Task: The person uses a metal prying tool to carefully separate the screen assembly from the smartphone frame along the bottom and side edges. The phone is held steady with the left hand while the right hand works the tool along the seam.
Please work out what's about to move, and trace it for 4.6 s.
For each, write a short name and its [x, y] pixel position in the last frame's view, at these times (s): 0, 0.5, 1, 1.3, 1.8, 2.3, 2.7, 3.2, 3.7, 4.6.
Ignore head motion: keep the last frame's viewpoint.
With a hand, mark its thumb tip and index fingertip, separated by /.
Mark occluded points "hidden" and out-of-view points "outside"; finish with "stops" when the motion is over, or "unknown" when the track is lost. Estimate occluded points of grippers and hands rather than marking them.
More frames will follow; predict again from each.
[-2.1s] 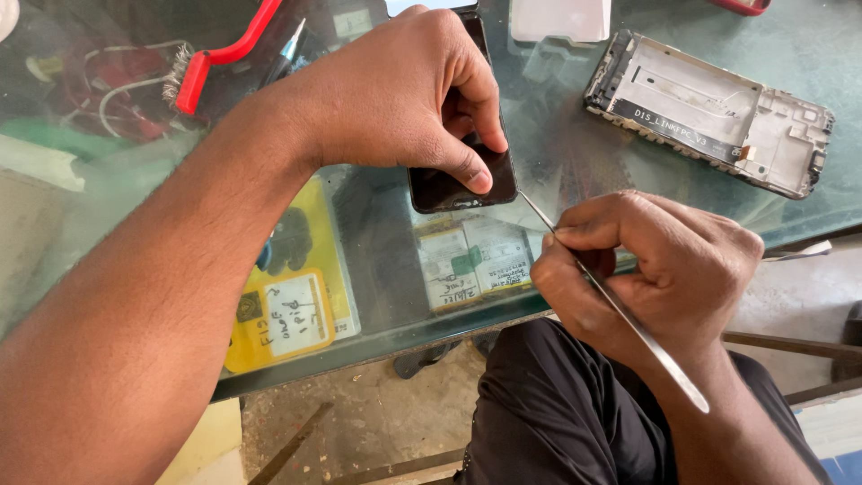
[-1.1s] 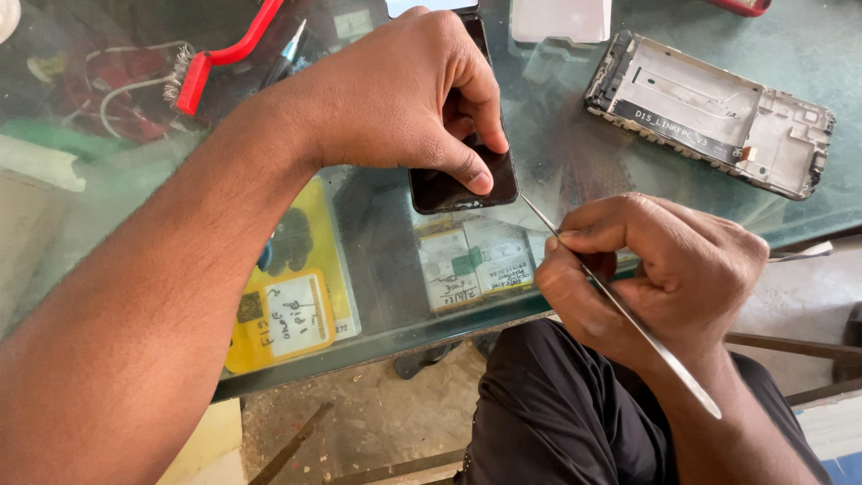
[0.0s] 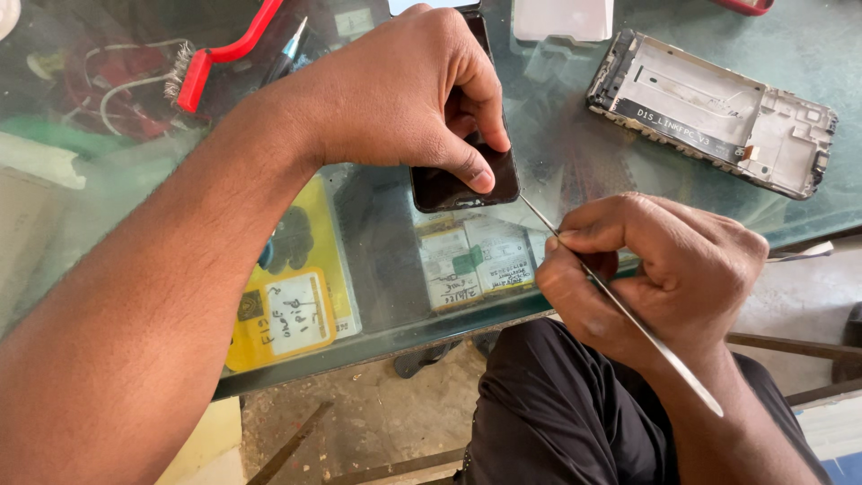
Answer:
thin metal prying tool: [621, 306] [620, 305] [620, 303] [612, 301] [612, 302] [612, 301] [612, 300] [613, 299] [612, 301] [605, 292]

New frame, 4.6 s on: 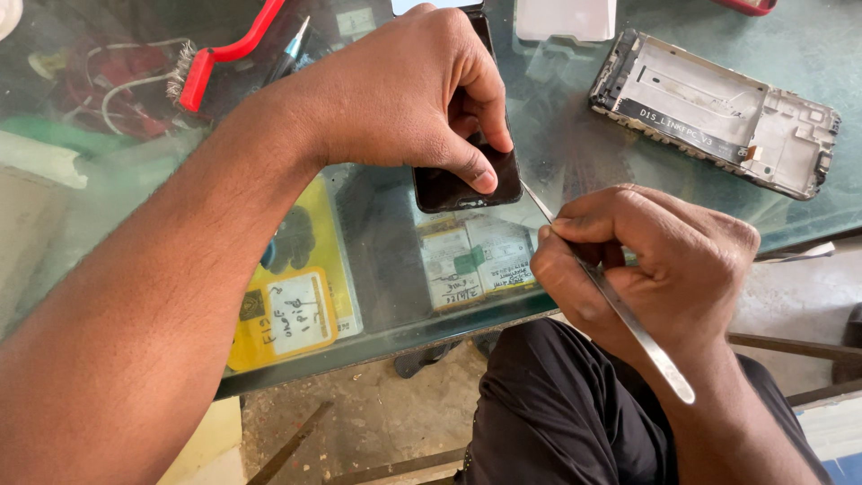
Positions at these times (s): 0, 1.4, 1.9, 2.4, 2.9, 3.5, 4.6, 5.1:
thin metal prying tool: [607, 292] [607, 265] [653, 275] [674, 254] [660, 286] [641, 296] [658, 285] [646, 294]
right hand: [551, 224]/[571, 232] [548, 205]/[561, 204] [575, 213]/[579, 213] [596, 193]/[597, 179] [573, 227]/[578, 215] [562, 233]/[575, 231] [571, 227]/[577, 221] [560, 233]/[571, 229]

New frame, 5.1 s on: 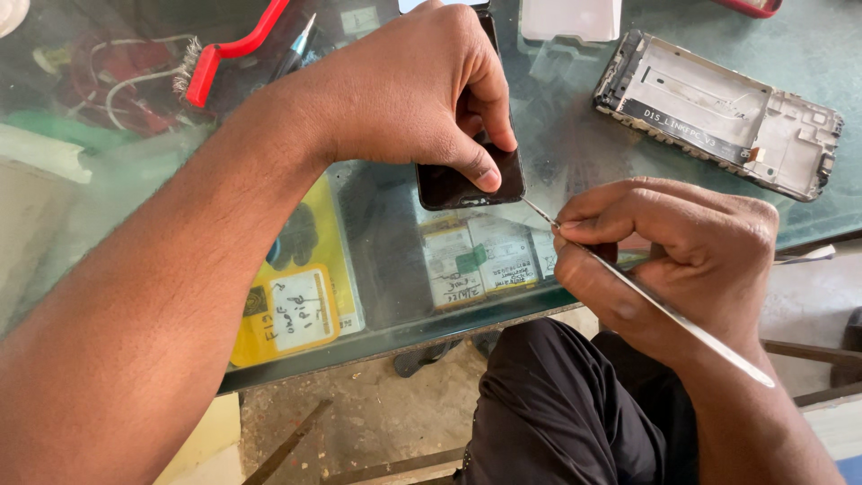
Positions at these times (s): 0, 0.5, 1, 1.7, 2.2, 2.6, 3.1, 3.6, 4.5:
thin metal prying tool: [648, 294] [650, 291] [650, 292] [650, 290] [649, 291] [644, 289] [640, 287] [639, 284] [680, 282]

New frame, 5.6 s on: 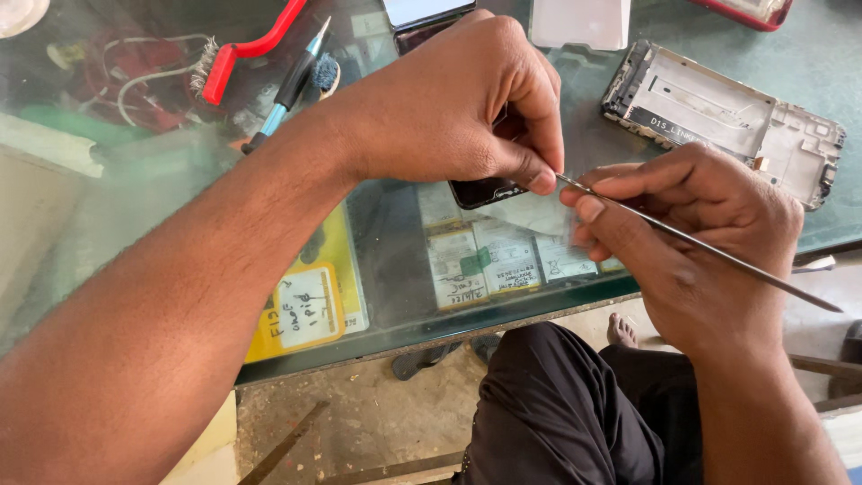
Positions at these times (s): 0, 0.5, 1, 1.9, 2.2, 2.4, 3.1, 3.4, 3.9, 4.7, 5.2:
thin metal prying tool: [699, 244] [510, 366] [517, 346] [667, 263] [645, 280] [637, 283] [638, 284] [652, 285] [640, 289] [646, 289] [654, 284]
black smartphone screen assembly: [482, 189] [482, 189] [482, 189] [492, 145] stops
left hand: [551, 193]/[562, 172] [542, 138]/[483, 109] [553, 47]/[510, 68] [509, 181]/[506, 133] stops
right hand: [601, 201]/[613, 196] [471, 321]/[481, 296] [556, 423]/[521, 341] [585, 216]/[589, 210] [571, 219]/[584, 220] [567, 221]/[579, 222] [571, 220]/[584, 217] [574, 215]/[582, 208] [568, 223]/[578, 222] [574, 217]/[583, 219] [582, 213]/[591, 208]

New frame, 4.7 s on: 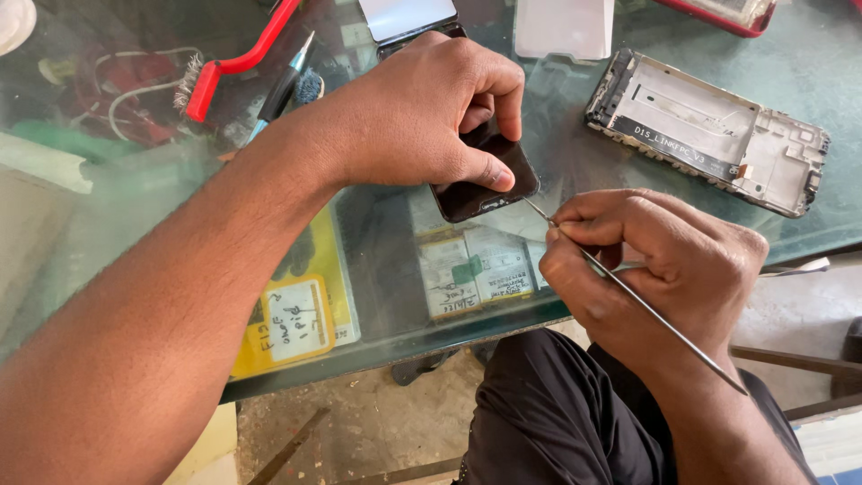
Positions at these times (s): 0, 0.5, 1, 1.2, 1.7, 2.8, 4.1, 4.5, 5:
thin metal prying tool: [636, 296] [644, 291] [644, 292] [641, 291] [652, 289] [651, 290] [629, 291] [649, 300] [649, 298]
left hand: [498, 189]/[492, 143] [498, 190]/[492, 142] [498, 190]/[492, 144] [497, 188]/[491, 145] [495, 189]/[492, 144] [494, 194]/[491, 146] [489, 194]/[486, 150] [488, 198]/[487, 153] [484, 202]/[484, 156]

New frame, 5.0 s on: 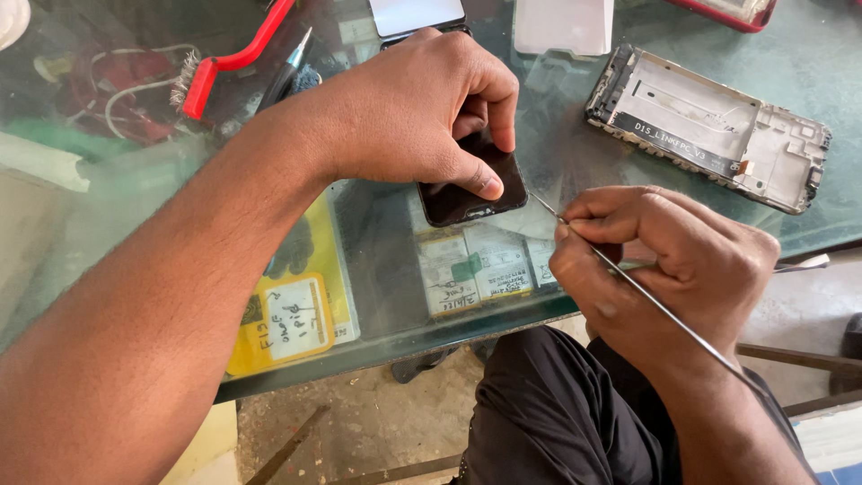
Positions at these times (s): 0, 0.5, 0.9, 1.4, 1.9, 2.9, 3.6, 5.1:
thin metal prying tool: [649, 295] [631, 296] [642, 304] [642, 303] [642, 305] [629, 294] [647, 269] [647, 279]
black smartphone screen assembly: [469, 162] [468, 164] [468, 165] [470, 165] [469, 166] [468, 163] [470, 192] [472, 181]
left hand: [484, 199]/[483, 153] [483, 198]/[482, 152] [486, 197]/[482, 153] [486, 198]/[485, 152] [487, 199]/[483, 152] [486, 200]/[482, 153] [521, 195]/[524, 166] [507, 174]/[510, 144]
right hand: [573, 221]/[581, 224] [570, 229]/[580, 233] [561, 238]/[574, 236] [566, 233]/[579, 238] [564, 226]/[574, 231] [556, 217]/[572, 223] [574, 209]/[583, 203] [570, 228]/[575, 220]

